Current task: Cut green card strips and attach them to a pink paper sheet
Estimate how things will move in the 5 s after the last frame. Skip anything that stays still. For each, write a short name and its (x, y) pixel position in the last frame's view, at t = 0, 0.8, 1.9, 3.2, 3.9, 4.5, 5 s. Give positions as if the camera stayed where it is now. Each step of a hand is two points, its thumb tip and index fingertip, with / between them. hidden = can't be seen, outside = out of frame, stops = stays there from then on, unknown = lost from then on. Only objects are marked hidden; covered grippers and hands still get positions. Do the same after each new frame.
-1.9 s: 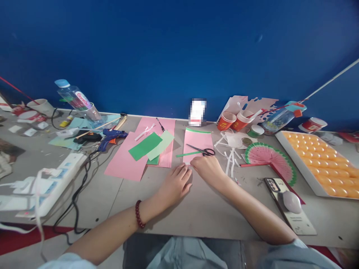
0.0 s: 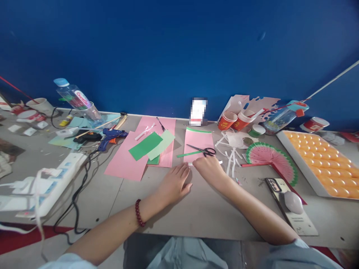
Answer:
white double-sided tape: (191, 164) (191, 164) (193, 165) (198, 165) (201, 165) (204, 164) (208, 165)
left hand: (189, 183)/(192, 168) (189, 183)/(191, 169) (192, 182)/(193, 170) (193, 178)/(197, 169) stops
right hand: (201, 165)/(200, 169) (201, 166)/(199, 168) (201, 166)/(200, 168) (204, 164)/(202, 168) (210, 165)/(205, 167) (214, 162)/(208, 161) (217, 161)/(213, 164)

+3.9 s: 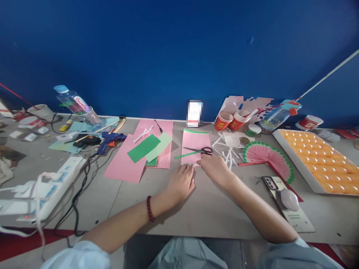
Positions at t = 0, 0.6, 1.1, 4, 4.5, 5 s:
white double-sided tape: (198, 165) (201, 165) (205, 165) hidden hidden (207, 166)
left hand: (192, 178)/(195, 167) (192, 179)/(194, 168) (193, 179)/(194, 167) (199, 186)/(202, 169) (201, 186)/(202, 169) (204, 188)/(205, 169)
right hand: (207, 165)/(202, 168) (210, 162)/(205, 162) (213, 161)/(210, 164) unknown

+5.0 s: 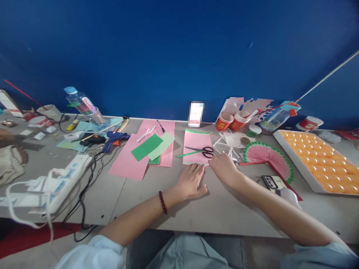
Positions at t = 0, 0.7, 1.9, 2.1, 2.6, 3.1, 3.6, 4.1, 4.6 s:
white double-sided tape: (208, 165) (212, 166) (217, 165) (217, 166) (218, 165) (218, 165) (217, 165) (218, 165) (219, 162)
left hand: (205, 186)/(206, 168) (209, 185)/(209, 167) (213, 186)/(214, 168) (214, 186)/(215, 168) (214, 185)/(215, 169) (214, 183)/(215, 169) (203, 160)/(208, 156) (207, 153)/(209, 153) (211, 160)/(216, 155)
right hand: (217, 164)/(213, 168) (219, 165)/(216, 167) (224, 164)/(218, 162) (224, 165)/(220, 165) (223, 163)/(220, 166) (223, 162)/(220, 166) (223, 163)/(220, 165) (224, 163)/(220, 165) (225, 162)/(219, 159)

